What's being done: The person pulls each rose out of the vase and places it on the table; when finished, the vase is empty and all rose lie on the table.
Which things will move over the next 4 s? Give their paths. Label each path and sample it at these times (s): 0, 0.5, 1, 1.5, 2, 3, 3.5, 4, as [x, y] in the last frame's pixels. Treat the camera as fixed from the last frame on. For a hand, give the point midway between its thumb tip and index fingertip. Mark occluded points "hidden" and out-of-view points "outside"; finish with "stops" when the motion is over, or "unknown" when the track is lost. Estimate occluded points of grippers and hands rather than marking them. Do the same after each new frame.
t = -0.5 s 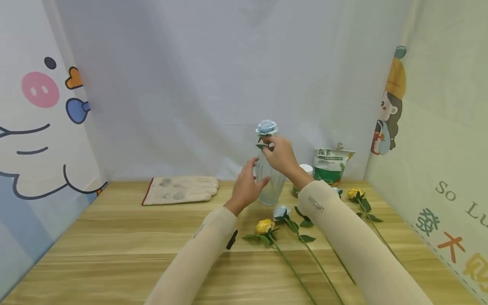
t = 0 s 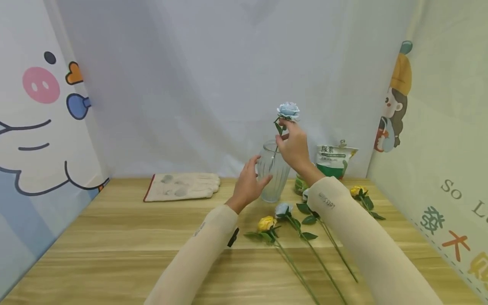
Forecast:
light blue rose: [284, 125] [297, 116] [322, 107] [372, 108] [386, 130] [401, 190] [395, 202] [393, 212]
right hand: [272, 130] [283, 120] [307, 110] [348, 109] [363, 136] [384, 190] [383, 197] [384, 209]

